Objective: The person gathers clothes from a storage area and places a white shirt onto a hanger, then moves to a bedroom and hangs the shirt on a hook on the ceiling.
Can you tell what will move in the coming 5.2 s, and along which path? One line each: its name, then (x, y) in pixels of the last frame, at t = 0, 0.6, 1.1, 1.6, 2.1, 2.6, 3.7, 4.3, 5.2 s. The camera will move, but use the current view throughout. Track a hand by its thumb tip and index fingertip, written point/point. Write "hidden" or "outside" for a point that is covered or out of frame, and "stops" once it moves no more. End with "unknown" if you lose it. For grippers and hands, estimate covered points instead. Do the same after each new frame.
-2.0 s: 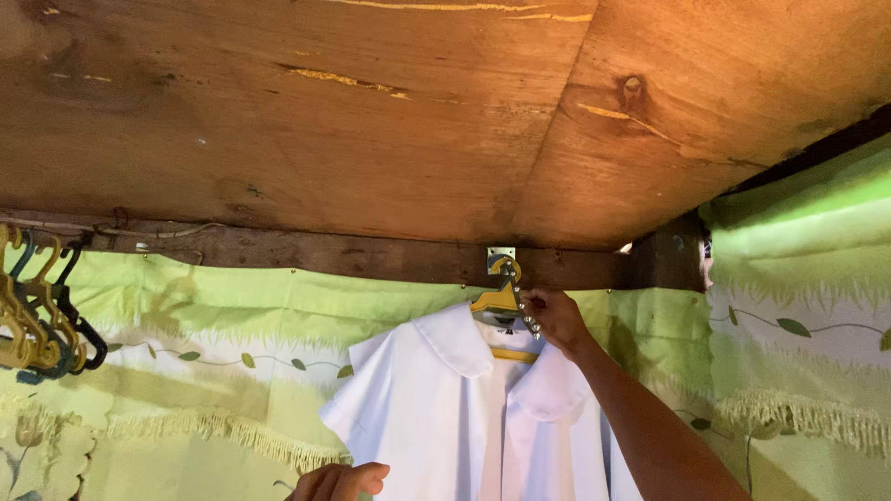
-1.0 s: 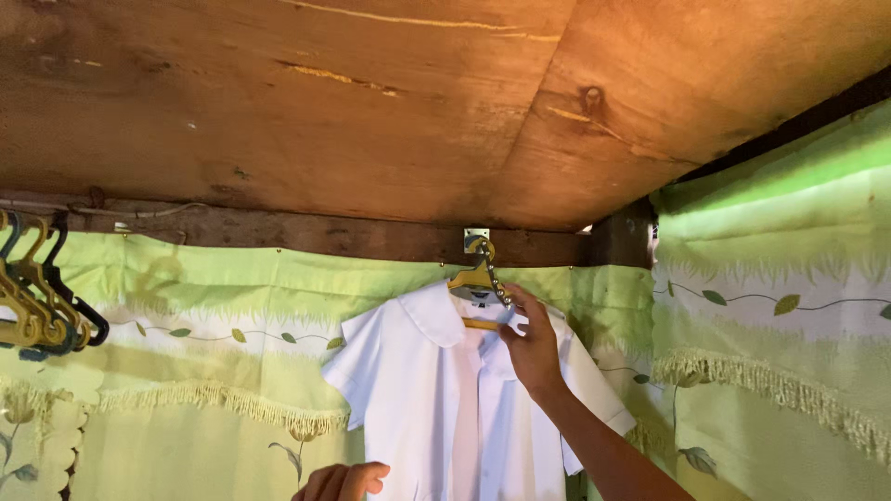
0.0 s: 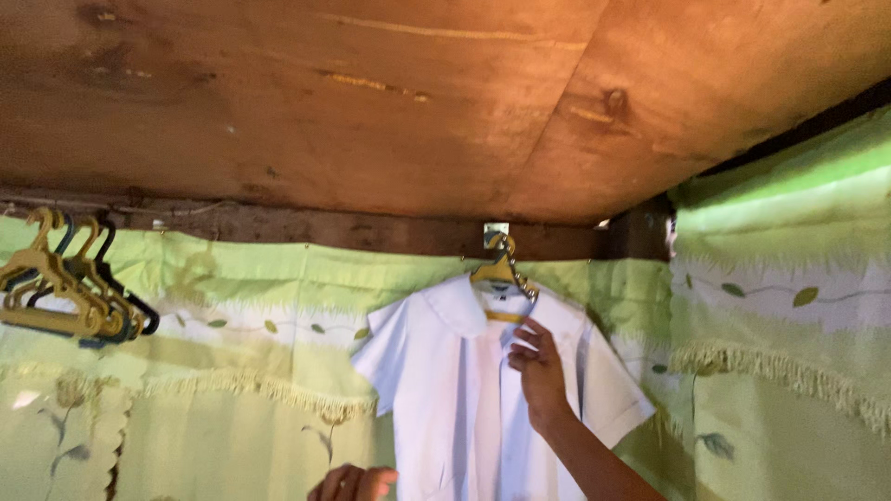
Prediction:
left hand: (391, 483)/(383, 466) outside outside unknown
right hand: (516, 364)/(518, 324) outside outside unknown

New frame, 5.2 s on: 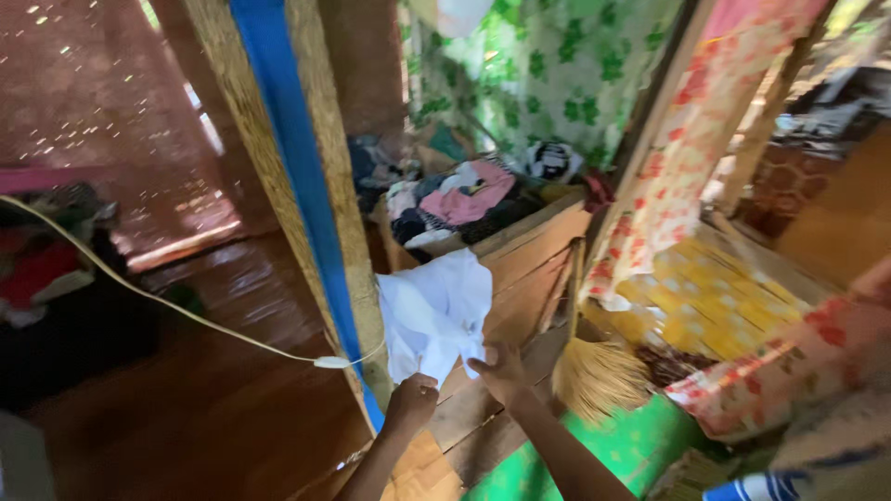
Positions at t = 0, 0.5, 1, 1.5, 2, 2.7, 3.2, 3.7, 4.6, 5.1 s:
crumpled white garment: (443, 313) (437, 320) (471, 248) (611, 256) (651, 316) (706, 267) (745, 281) (770, 237) (809, 225) (887, 240)
left hand: (431, 390)/(432, 384) (421, 365)/(421, 360) (475, 309)/(427, 279) (594, 262)/(581, 227) (682, 249)/(666, 252) (692, 216)/(697, 193) (739, 238)/(741, 237) (783, 160)/(775, 166) (844, 168)/(833, 141) outside
right hand: (472, 365)/(483, 350) (464, 306)/(463, 305) (552, 174)/(534, 165) (748, 178)/(729, 165) (702, 296)/(718, 277) (800, 217)/(786, 224) (812, 213)/(804, 215) (839, 205)/(841, 207) (880, 180)/(886, 180) outside

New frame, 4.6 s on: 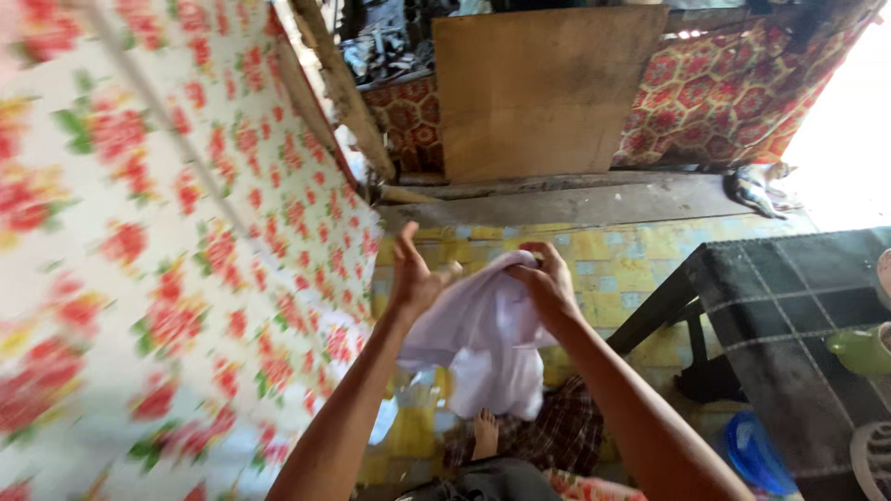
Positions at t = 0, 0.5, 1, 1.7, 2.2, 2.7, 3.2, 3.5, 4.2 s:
crumpled white garment: (483, 331) (551, 220) (575, 166) (702, 122) (795, 104) (886, 66) outside outside outside
left hand: (459, 264)/(412, 223) (553, 179)/(551, 186) (563, 123)/(559, 120) (721, 78)/(729, 82) (796, 66)/(791, 76) outside outside outside outside
right hand: (514, 268)/(518, 252) (554, 232)/(557, 221) (632, 147)/(623, 148) (723, 125)/(719, 135) (860, 102)/(847, 112) outside outside outside outside

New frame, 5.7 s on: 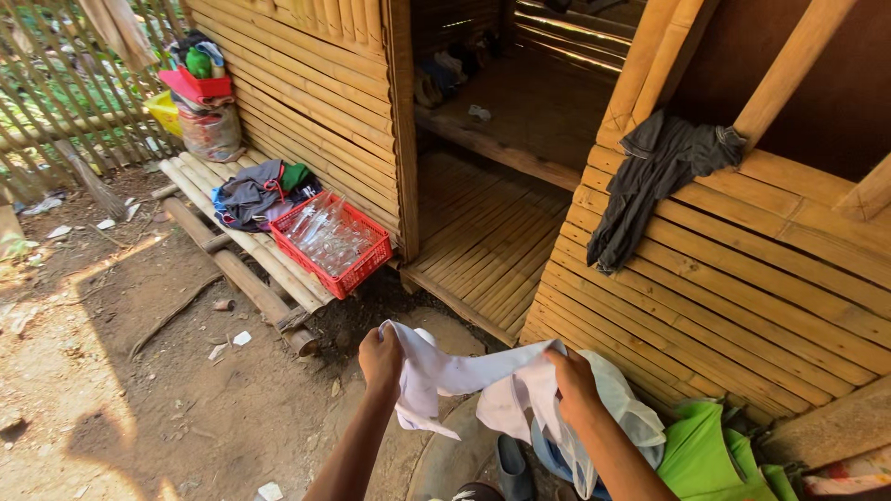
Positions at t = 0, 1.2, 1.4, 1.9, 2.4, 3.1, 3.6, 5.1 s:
crumpled white garment: (471, 379) (377, 314) (366, 292) (368, 278) (388, 269) (439, 347) (397, 350) (172, 198)
left hand: (389, 324)/(394, 338) (327, 282)/(329, 288) (336, 266)/(339, 265) (364, 260)/(362, 261) (393, 243)/(384, 227) (411, 312)/(397, 308) (380, 337)/(361, 319) (171, 237)/(147, 220)
right hand: (546, 350)/(541, 349) (432, 275)/(427, 279) (409, 257)/(403, 260) (392, 245)/(385, 245) (399, 255)/(397, 258) (458, 315)/(454, 314) (414, 313)/(409, 304) (162, 148)/(160, 152)

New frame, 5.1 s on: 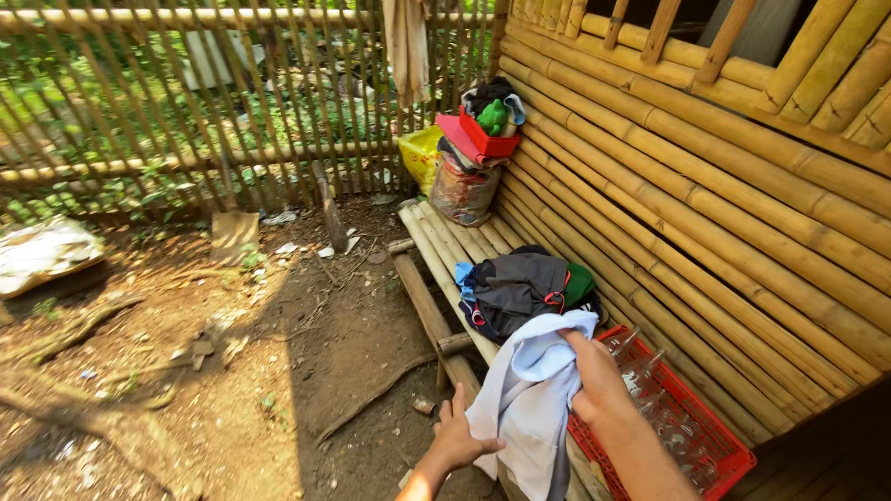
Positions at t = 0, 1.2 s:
crumpled white garment: (532, 397) (519, 246)
left hand: (495, 443)/(458, 388) (509, 230)/(492, 220)
right hand: (565, 327)/(552, 327) (572, 241)/(592, 244)

